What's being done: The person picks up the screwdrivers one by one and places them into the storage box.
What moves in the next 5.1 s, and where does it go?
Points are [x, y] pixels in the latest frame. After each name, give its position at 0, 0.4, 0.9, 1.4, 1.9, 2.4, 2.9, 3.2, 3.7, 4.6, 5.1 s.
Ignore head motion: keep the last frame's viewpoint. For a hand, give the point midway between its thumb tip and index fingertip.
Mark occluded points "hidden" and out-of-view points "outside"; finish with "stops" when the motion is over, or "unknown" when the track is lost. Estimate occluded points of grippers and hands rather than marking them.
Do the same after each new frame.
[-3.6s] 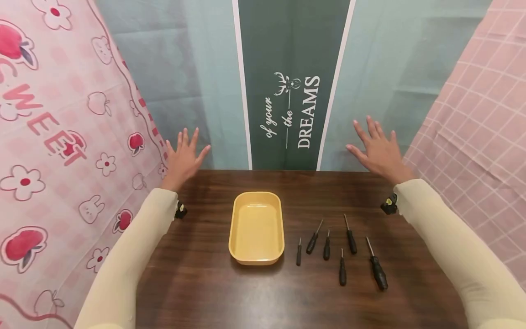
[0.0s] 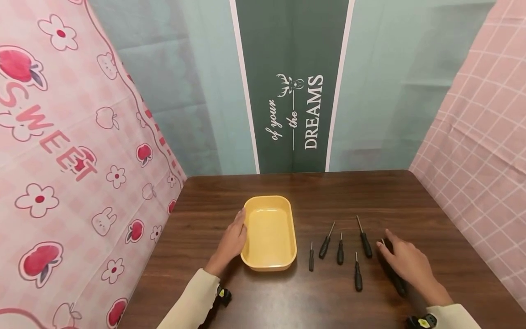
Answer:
large black-handled screwdriver: [394, 273] [394, 273] [394, 273] [392, 268] [391, 268] [393, 266] [392, 264] [388, 261] [383, 254] [368, 245] [362, 240]
right hand: [391, 239] [386, 247] [390, 249] [390, 250] [396, 257] [399, 258] [399, 255] [395, 251] [391, 244] [375, 235] [368, 230]

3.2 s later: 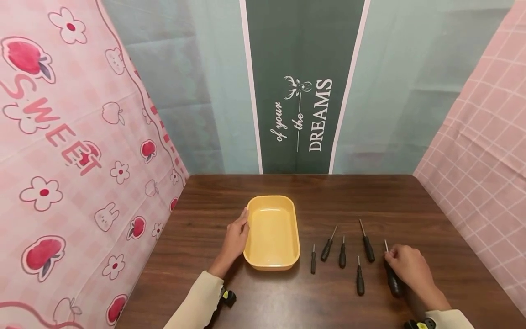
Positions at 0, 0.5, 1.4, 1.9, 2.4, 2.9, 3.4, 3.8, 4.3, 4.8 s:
large black-handled screwdriver: [391, 270] [386, 262] [372, 252] [365, 247] [359, 244] [351, 242] [343, 235] [337, 233] [330, 231] [320, 230]
right hand: [398, 259] [394, 252] [378, 242] [371, 237] [366, 234] [356, 231] [349, 224] [342, 222] [334, 221] [325, 220]

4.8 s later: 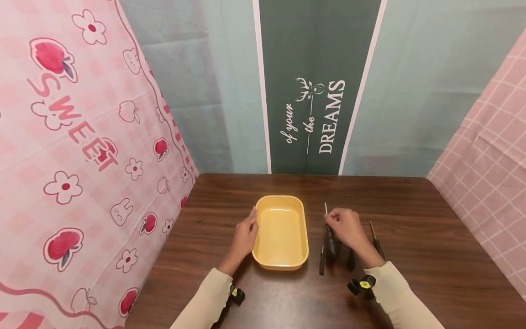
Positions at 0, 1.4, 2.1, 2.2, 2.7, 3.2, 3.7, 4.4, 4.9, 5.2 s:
large black-handled screwdriver: [330, 231] [310, 230] [301, 230] [300, 231] [299, 232] [299, 235] [298, 236] [298, 239] stops
right hand: [334, 222] [314, 220] [305, 220] [304, 221] [304, 222] [306, 226] [305, 228] [304, 230] stops

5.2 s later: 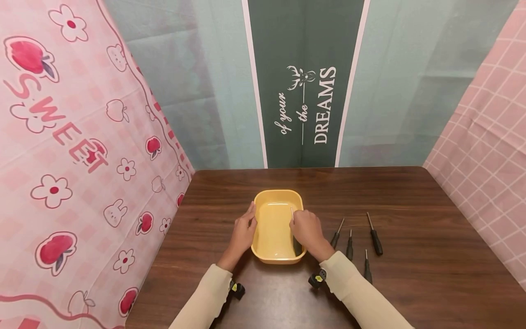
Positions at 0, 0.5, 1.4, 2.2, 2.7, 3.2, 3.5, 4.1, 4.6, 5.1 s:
right hand: [302, 225] [301, 226] [299, 230] [298, 231] [294, 232] [293, 234] [294, 234] [303, 219] [318, 216] [342, 220]

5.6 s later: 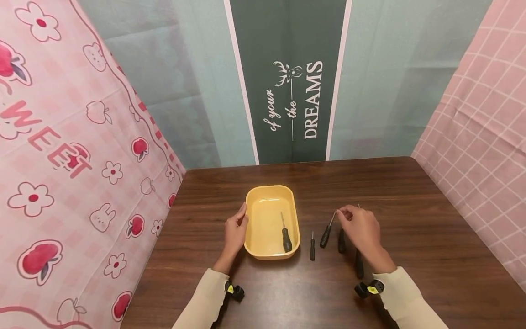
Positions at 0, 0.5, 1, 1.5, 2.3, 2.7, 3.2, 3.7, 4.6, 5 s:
right hand: [346, 215] [350, 218] [356, 223] [368, 225] [376, 230] [376, 234] stops

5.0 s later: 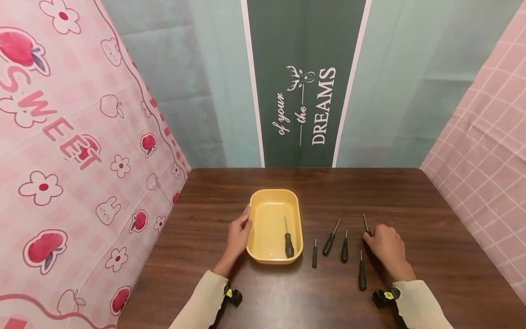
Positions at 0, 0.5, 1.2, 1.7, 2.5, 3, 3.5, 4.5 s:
medium black-handled screwdriver with long shaft: [368, 235] [366, 229] [360, 226] [357, 225] [350, 224] [343, 226] [339, 226] [333, 225]
right hand: [379, 242] [375, 235] [369, 230] [365, 229] [358, 229] [352, 229] [347, 230] [341, 229]

